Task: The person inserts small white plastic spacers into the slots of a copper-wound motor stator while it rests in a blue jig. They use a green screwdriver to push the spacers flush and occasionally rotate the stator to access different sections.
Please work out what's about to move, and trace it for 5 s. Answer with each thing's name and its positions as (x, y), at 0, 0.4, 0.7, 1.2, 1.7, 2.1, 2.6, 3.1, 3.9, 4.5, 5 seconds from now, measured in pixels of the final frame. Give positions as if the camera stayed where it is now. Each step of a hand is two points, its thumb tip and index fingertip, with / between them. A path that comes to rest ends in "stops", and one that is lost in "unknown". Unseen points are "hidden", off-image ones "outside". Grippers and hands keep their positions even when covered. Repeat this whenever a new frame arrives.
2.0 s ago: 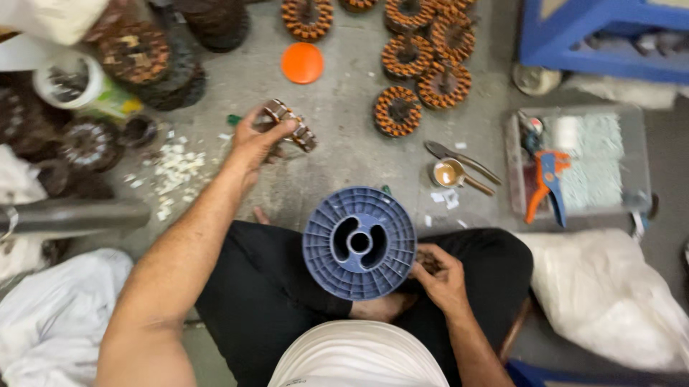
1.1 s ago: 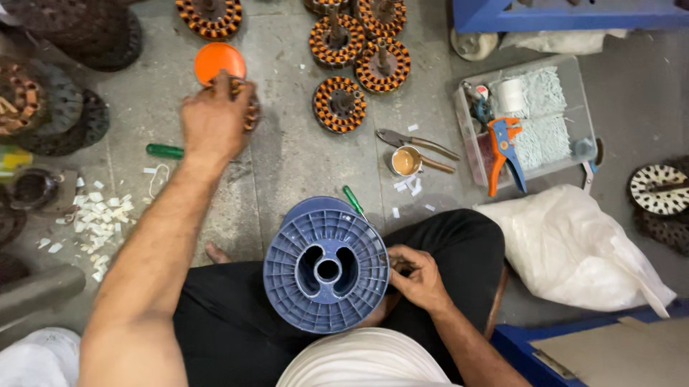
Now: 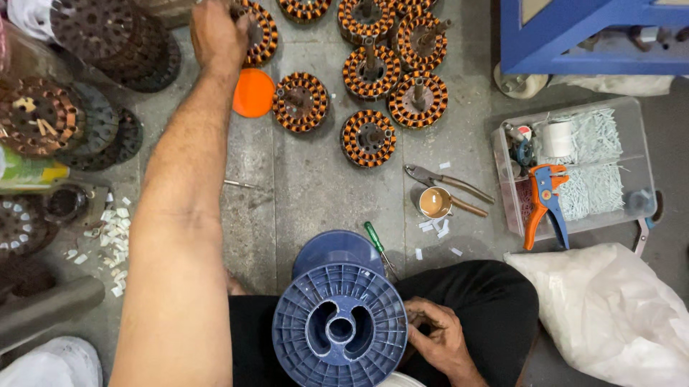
copper-wound motor stator: (250, 34) (216, 45) (176, 297) outside outside outside outside outside outside outside outside
green-handled screwdriver: (380, 248) (380, 248) (380, 248) hidden hidden hidden hidden hidden (416, 239) outside outside
left hand: (250, 20)/(231, 12) (200, 30)/(194, 13) (198, 185)/(190, 152) outside outside outside/(213, 385) (240, 352)/(248, 338) (235, 372)/(241, 354) outside outside outside
right hand: (400, 327)/(399, 309) (400, 320)/(400, 301) (404, 324)/(402, 306) (396, 335)/(398, 315) (392, 339)/(393, 319) (399, 321)/(398, 304) (412, 304)/(408, 284) (396, 257)/(401, 245) (401, 257)/(416, 241) outside outside

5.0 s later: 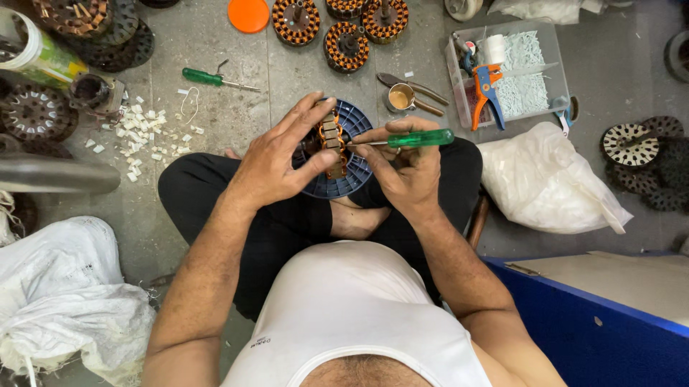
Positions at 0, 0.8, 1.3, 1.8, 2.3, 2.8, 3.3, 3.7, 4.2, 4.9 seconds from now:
green-handled screwdriver: (398, 141) (387, 166) (388, 135) (395, 136) (374, 133) (380, 105) (403, 111) (385, 123) (381, 147) (381, 147)
left hand: (338, 159)/(332, 102) (320, 148)/(334, 106) (323, 148)/(335, 111) (322, 150)/(330, 106) (340, 176)/(316, 148) (340, 174)/(311, 154) (343, 171)/(319, 151) (342, 190)/(333, 110) (342, 189)/(333, 111) (326, 197)/(305, 121)
right hand: (363, 151)/(393, 126) (352, 154)/(369, 151) (356, 143)/(378, 127) (365, 144)/(396, 126) (354, 142)/(376, 115) (357, 130)/(380, 91) (375, 128)/(405, 102) (393, 151)/(392, 127) (399, 130)/(399, 124) (402, 131)/(404, 125)

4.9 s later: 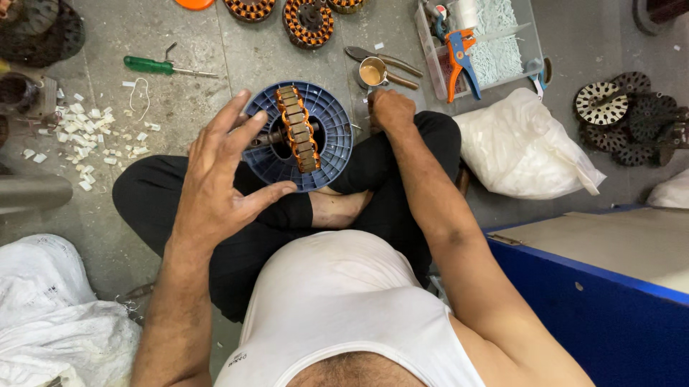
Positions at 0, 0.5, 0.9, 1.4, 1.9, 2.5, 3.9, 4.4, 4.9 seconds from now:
copper-wound motor stator: (297, 129) (297, 129) (297, 129) (297, 129) (309, 140) (310, 136) (312, 141) stops
small white plastic spacer: hidden (351, 179) (334, 213) (329, 183) (324, 153) (321, 148) (322, 149) (319, 151) (315, 154)
left hand: (297, 194)/(261, 116) (332, 212)/(325, 183) (323, 226)/(317, 217) (331, 221)/(316, 219) (301, 163)/(297, 115) (303, 159)/(303, 116) (301, 165)/(303, 122) (300, 167)/(301, 125) (295, 170)/(297, 123)
right hand: (374, 111)/(375, 105) (358, 187)/(367, 176) (344, 216)/(342, 206) (333, 216)/(336, 210) (332, 163)/(331, 149) (329, 154)/(329, 142) (326, 154)/(326, 140) (323, 162)/(324, 153) (325, 159)/(324, 146)

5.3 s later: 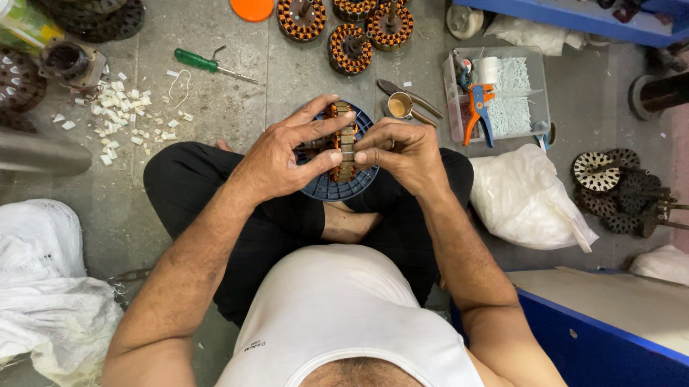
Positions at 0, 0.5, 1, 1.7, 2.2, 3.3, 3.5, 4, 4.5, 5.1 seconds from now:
green-handled screwdriver: hidden hidden hidden hidden hidden (426, 143) (446, 154) (403, 179) (403, 171) (411, 181)
left hand: (341, 161)/(350, 119) (335, 158)/(346, 119) (334, 147)/(346, 115) (341, 182)/(346, 106) (332, 164)/(346, 111) (333, 158)/(346, 112) stops
right hand: (357, 160)/(359, 147) (354, 150)/(365, 135) (368, 151)/(372, 140) (365, 136)/(369, 133) (382, 144)/(381, 141) (420, 159)/(426, 145) (435, 158)/(448, 145) (372, 169)/(407, 163) (368, 161)/(396, 156) (374, 167)/(401, 166)

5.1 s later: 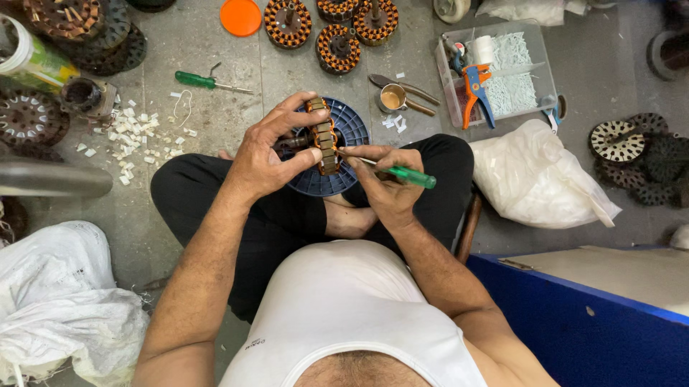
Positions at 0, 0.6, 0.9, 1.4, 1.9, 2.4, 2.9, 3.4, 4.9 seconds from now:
copper-wound motor stator: (324, 137) (322, 137) (322, 138) (320, 138) (318, 124) (320, 141) (320, 141) (317, 141) (315, 127)
green-handled screwdriver: (394, 172) (390, 161) (392, 158) (355, 156) (322, 159) (377, 147) (378, 149) (381, 131) hidden
left hand: (317, 159)/(322, 117) (314, 158)/(319, 117) (318, 168)/(320, 116) (330, 181)/(320, 119) (324, 175)/(320, 116) (329, 181)/(308, 154) (325, 176)/(302, 161) (326, 178)/(300, 163) (287, 167)/(262, 142)
right hand: (357, 163)/(382, 159) (355, 157)/(379, 152) (359, 157)/(383, 147) (327, 154)/(340, 139) (317, 158)/(310, 140) (347, 150)/(364, 132) (347, 150)/(361, 136) (350, 143)/(369, 122) (382, 123)/(383, 126)

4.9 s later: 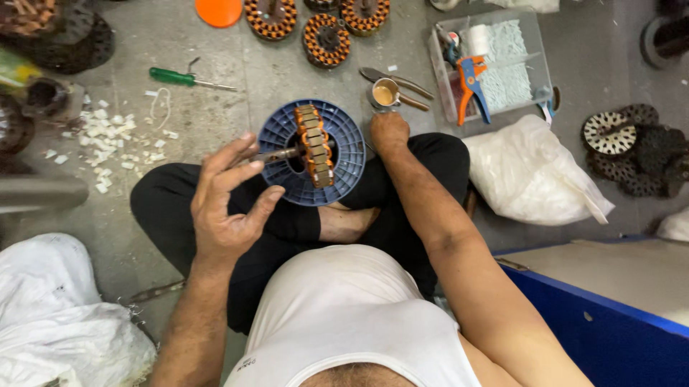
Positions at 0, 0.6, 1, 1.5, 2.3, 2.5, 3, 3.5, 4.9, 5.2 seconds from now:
small white plastic spacer: hidden hidden hidden (380, 205) (384, 230) (378, 238) (362, 202) (345, 166) (338, 162) (338, 160)
left hand: (283, 190)/(255, 165) (273, 198)/(250, 179) (281, 205)/(260, 189) (372, 214)/(371, 202) (375, 234)/(372, 229) (369, 243)/(362, 235) (355, 245)/(344, 238) (324, 173)/(322, 126) (316, 169)/(323, 127) (318, 169)/(323, 128)
right hand: (379, 122)/(381, 125) (382, 120)/(383, 119) (383, 127)/(384, 121) (390, 209)/(389, 198) (438, 198)/(448, 187) (400, 235)/(399, 214) (358, 234)/(361, 230) (352, 176)/(352, 159) (345, 170)/(348, 163) (343, 169)/(348, 160)

